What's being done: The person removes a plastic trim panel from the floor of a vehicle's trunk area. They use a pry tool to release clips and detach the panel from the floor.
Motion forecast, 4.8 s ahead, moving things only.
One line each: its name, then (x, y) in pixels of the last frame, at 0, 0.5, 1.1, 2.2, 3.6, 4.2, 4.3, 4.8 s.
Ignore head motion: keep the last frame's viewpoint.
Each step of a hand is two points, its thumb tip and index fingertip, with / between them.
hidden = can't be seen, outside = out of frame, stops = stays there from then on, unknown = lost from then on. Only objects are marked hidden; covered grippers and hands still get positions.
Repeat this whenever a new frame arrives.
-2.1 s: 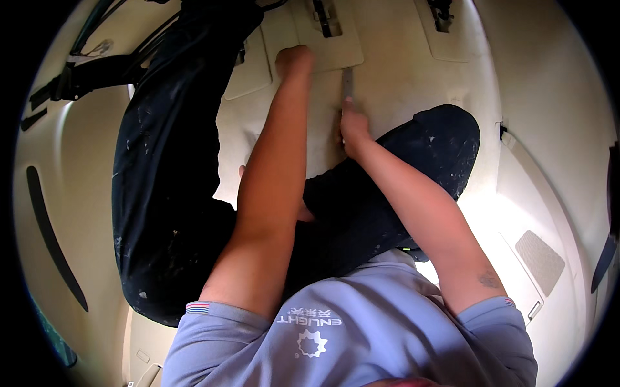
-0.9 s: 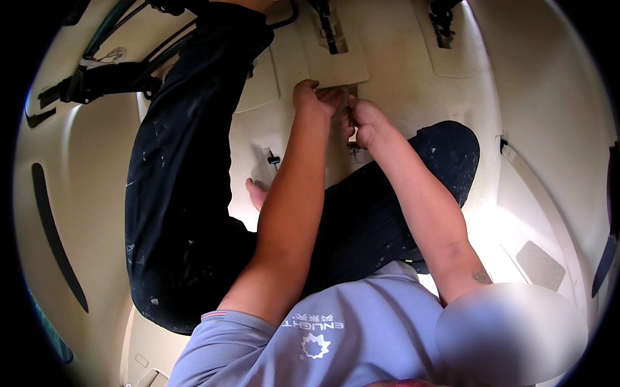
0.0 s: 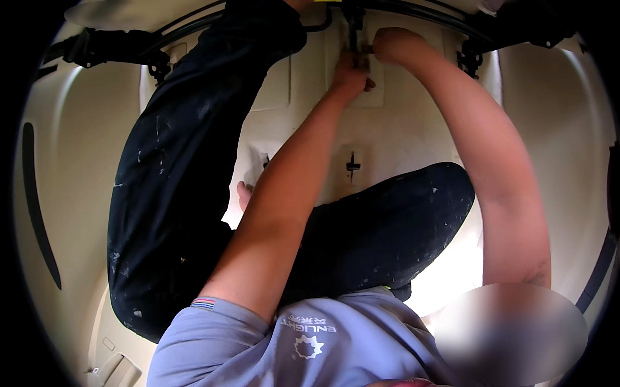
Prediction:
flat metal pry tool: (374, 49) (388, 54) (388, 57) (374, 48) (337, 80) (344, 86) (343, 90) (341, 94)
left hand: (364, 65)/(363, 55) (365, 61)/(362, 50) (366, 61)/(360, 50) (362, 61)/(364, 51) (339, 48)/(334, 43) (348, 59)/(334, 56) (351, 61)/(336, 63) (348, 59)/(339, 68)
right hand: (387, 48)/(389, 48) (396, 58)/(398, 60) (396, 59)/(398, 62) (386, 57)/(388, 59) (342, 69)/(342, 72) (341, 68)/(339, 76) (341, 73)/(340, 82) (337, 72)/(334, 77)

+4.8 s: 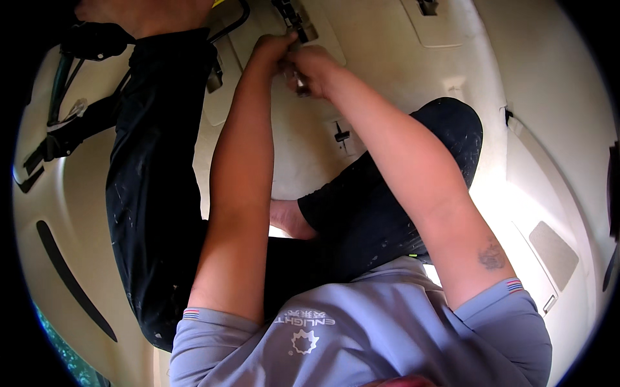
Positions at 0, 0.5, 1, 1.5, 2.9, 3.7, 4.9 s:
flat metal pry tool: (296, 72) (310, 69) (300, 70) (298, 53) hidden (309, 54) (296, 46)
left hand: (294, 34)/(291, 47) (306, 36)/(295, 49) (300, 36)/(289, 48) (306, 39)/(288, 51) (315, 40)/(296, 46) (309, 42)/(297, 46) (298, 33)/(288, 39)
right hand: (283, 53)/(281, 59) (299, 56)/(304, 65) (291, 55)/(289, 67) (296, 63)/(304, 61) (300, 64)/(308, 43) (299, 63)/(308, 57) (281, 50)/(283, 49)

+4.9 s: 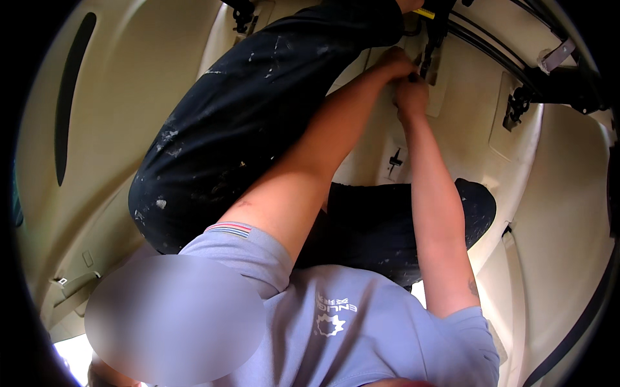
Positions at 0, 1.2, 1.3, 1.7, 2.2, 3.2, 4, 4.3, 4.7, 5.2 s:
flat metal pry tool: (413, 79) hidden hidden (421, 93) (439, 80) (437, 69) (445, 98) (440, 86) (433, 71) (436, 70)
left hand: (419, 72)/(406, 69) (416, 69)/(404, 61) (416, 70)/(404, 62) (426, 86)/(417, 89) (413, 61)/(414, 63) (407, 61)/(397, 48) stops
right hand: (403, 73)/(402, 73) (390, 65)/(398, 65) (393, 67)/(399, 66) (422, 100)/(419, 90) (446, 96)/(440, 89) (447, 80)/(446, 77) (451, 119)/(447, 110) (437, 77)/(441, 75) (438, 85)/(437, 84) (432, 72)/(435, 72)

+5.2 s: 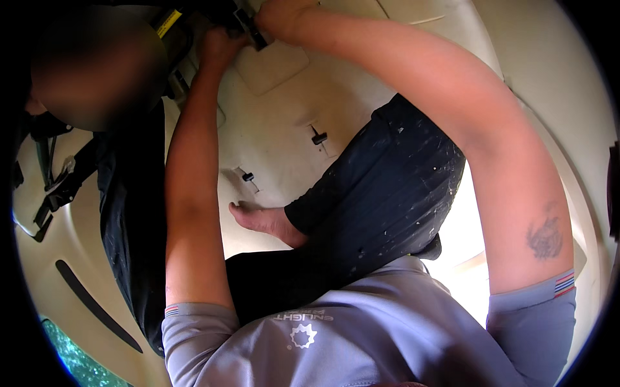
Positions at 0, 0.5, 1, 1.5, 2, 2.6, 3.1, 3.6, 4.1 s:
flat metal pry tool: (267, 20) (268, 17) (272, 16) (284, 17) (352, 34) (329, 30) (296, 65) (292, 57) (275, 62)
left hand: (251, 36)/(231, 33) (252, 35)/(235, 32) (250, 37)/(234, 33) (270, 68)/(258, 66) (261, 59)/(262, 64) (256, 66)/(260, 70) (253, 76)/(254, 79) (255, 77)/(263, 81) (276, 73)/(283, 80)
right hand: (269, 24)/(274, 18) (282, 12)/(281, 12) (291, 12)/(286, 14) (301, 15)/(299, 14) (350, 43)/(361, 37) (324, 37)/(329, 32) (281, 54)/(281, 57) (276, 44)/(278, 48) (264, 42)/(265, 49)

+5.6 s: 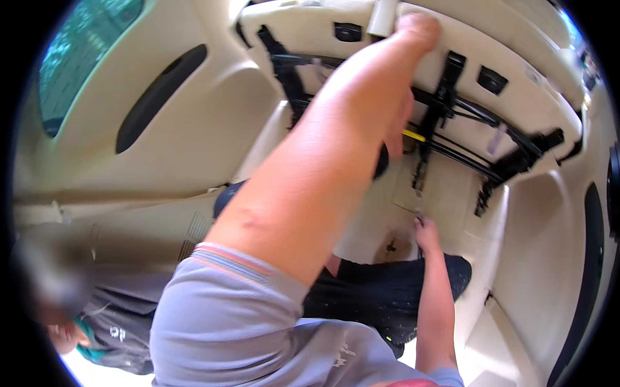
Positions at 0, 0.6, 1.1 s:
flat metal pry tool: (420, 221) (414, 212) (433, 265)
left hand: (426, 40)/(422, 34) (421, 35)/(421, 31) (412, 18)/(410, 18)
right hand: (414, 219)/(416, 221) (412, 215)/(415, 219) (434, 246)/(426, 248)

